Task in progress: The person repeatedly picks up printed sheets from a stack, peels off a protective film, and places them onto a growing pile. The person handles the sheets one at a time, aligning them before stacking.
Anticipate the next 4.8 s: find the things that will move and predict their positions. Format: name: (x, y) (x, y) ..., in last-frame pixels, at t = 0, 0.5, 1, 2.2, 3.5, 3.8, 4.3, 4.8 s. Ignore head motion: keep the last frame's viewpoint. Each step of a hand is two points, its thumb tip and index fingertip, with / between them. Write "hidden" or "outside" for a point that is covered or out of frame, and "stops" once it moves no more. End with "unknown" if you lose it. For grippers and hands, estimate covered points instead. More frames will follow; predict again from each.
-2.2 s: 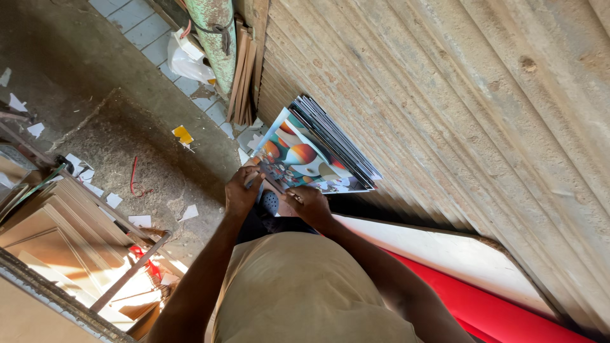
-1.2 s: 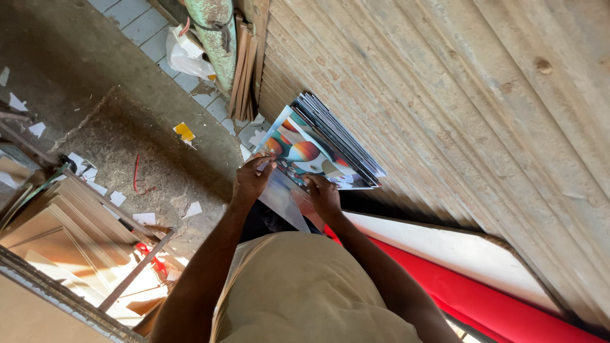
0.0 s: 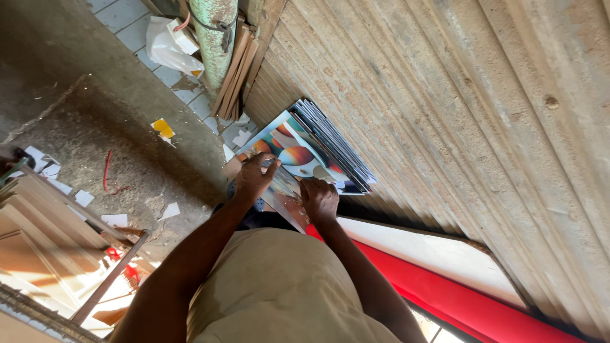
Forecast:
colourful figure print sheet: (285, 197) (282, 197) (271, 194) (273, 194) (299, 178) (297, 151) stops
dark green and beige print sheet: hidden hidden hidden hidden hidden (287, 200) (232, 178) (236, 173)
left hand: (281, 161)/(275, 156) (281, 158)/(273, 153) (274, 158)/(265, 153) (283, 166)/(277, 142) (278, 181)/(279, 156) (281, 173)/(268, 151) (256, 187)/(248, 176) (258, 187)/(250, 178)
right hand: (300, 183)/(304, 183) (300, 182)/(304, 184) (298, 183)/(299, 184) (300, 183)/(300, 183) (327, 174)/(325, 170) (297, 187)/(306, 180) (301, 173)/(301, 172) (307, 163)/(307, 161)

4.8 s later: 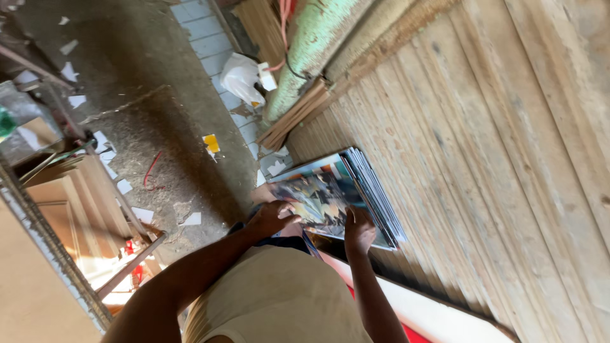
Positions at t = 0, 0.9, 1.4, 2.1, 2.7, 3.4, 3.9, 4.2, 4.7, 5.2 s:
dark green and beige print sheet: (315, 202) (453, 228) (453, 228) (453, 228) hidden hidden hidden hidden hidden hidden
purple sunset print sheet: hidden (341, 224) (358, 223) (343, 214) hidden hidden hidden hidden hidden hidden
small metal blade: hidden hidden hidden hidden (94, 165) outside hidden hidden hidden hidden
left hand: (300, 219)/(294, 209) (287, 218)/(283, 206) (228, 277)/(216, 263) (211, 296)/(200, 289) (89, 180)/(106, 177) outside outside unknown
right hand: (349, 209)/(350, 207) (357, 238)/(359, 241) (367, 250)/(373, 242) (356, 231)/(359, 220) (90, 154)/(85, 153) outside outside outside outside outside

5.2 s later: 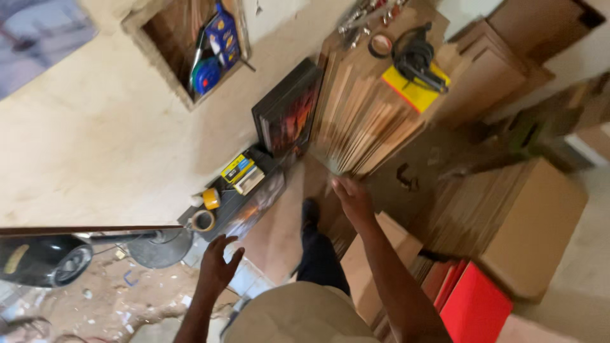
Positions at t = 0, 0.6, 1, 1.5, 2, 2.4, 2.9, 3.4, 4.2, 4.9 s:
bundle of dark-edged printed sheets: (294, 114) (294, 114) (299, 123) (304, 142) (311, 151) (309, 144) (305, 139) (311, 137) (319, 138) (321, 148)
left hand: (243, 250)/(236, 236) (262, 211)/(254, 207) (274, 180)/(264, 181) (291, 125)/(277, 134) (301, 140)/(287, 148) (295, 134)/(282, 142) (290, 129)/(268, 134) (292, 130)/(277, 139) (299, 141)/(284, 151) (309, 155)/(292, 164)
right hand: (335, 182)/(335, 179) (321, 70)/(335, 69) (315, 71)/(325, 74) (328, 84)/(335, 83) (336, 98)/(338, 95) (317, 70)/(325, 76) (322, 72)/(330, 79) (327, 76)/(335, 84) (321, 100)/(331, 113) (319, 131)/(337, 134)

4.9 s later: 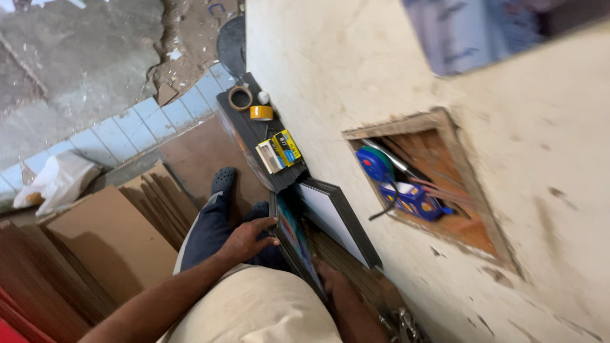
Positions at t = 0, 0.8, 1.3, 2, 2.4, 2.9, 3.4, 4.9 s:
bundle of dark-edged printed sheets: (296, 243) (286, 242) (281, 246) (228, 242) (140, 173) outside outside outside
left hand: (278, 244)/(276, 220) (265, 203)/(279, 224) (252, 191)/(267, 220) (177, 185)/(201, 217) (76, 102)/(102, 139) outside outside outside
right hand: (310, 251)/(302, 269) (308, 251)/(310, 270) (305, 253)/(307, 270) (273, 254)/(268, 272) (188, 195)/(186, 214) unknown

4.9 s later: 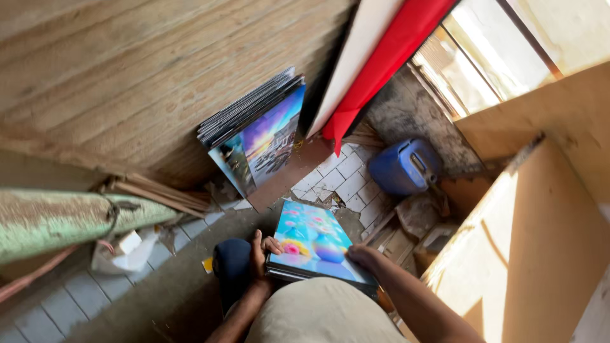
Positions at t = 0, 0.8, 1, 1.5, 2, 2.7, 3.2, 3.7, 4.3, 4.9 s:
bundle of dark-edged printed sheets: (315, 243) (299, 219) (294, 213) (288, 192) (279, 185) (300, 215) hidden hidden (290, 229) (301, 214)
white-backed flower print sheet: (313, 236) (294, 216) (289, 211) (281, 191) hidden hidden hidden hidden hidden hidden
small metal blade: hidden hidden hidden hidden hidden outside outside outside outside (286, 205)
left hand: (256, 226)/(272, 250) (251, 249)/(275, 252) (255, 246)/(263, 238) (246, 209)/(266, 211) (225, 234)/(234, 218) outside outside outside outside (285, 210)/(280, 210)
right hand: (339, 258)/(341, 263) (327, 211)/(321, 209) (319, 206)/(317, 203) (289, 175)/(299, 173) (301, 172)/(295, 159) (293, 192)/(279, 182) unknown

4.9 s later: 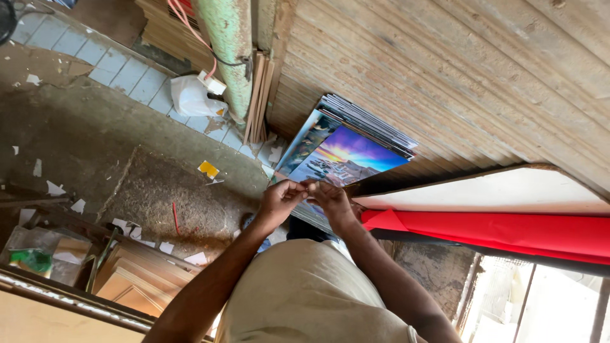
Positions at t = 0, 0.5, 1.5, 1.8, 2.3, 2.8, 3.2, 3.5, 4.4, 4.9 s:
bundle of dark-edged printed sheets: (307, 210) (328, 193) (328, 194) (328, 195) (328, 197) stops
white-backed flower print sheet: hidden hidden (328, 190) (328, 189) (327, 190) (331, 176) (332, 171) (335, 166) (339, 154) (344, 149)
left hand: (304, 193)/(302, 190) (303, 175)/(293, 170) (309, 168)/(297, 165) (311, 165)/(300, 163) (311, 164)/(302, 162) (313, 155)/(308, 152) (312, 155)/(309, 152) (307, 163)/(302, 159) (305, 169)/(299, 168) (304, 164)/(301, 164)
right hand: (314, 185)/(306, 185) (349, 193)/(348, 195) (344, 187)/(347, 186) (343, 170)/(343, 167) (327, 167)/(323, 162) (321, 162)/(325, 162) (325, 152)/(329, 154) (330, 152)/(338, 152) (350, 147)/(357, 142) (311, 169)/(313, 170)

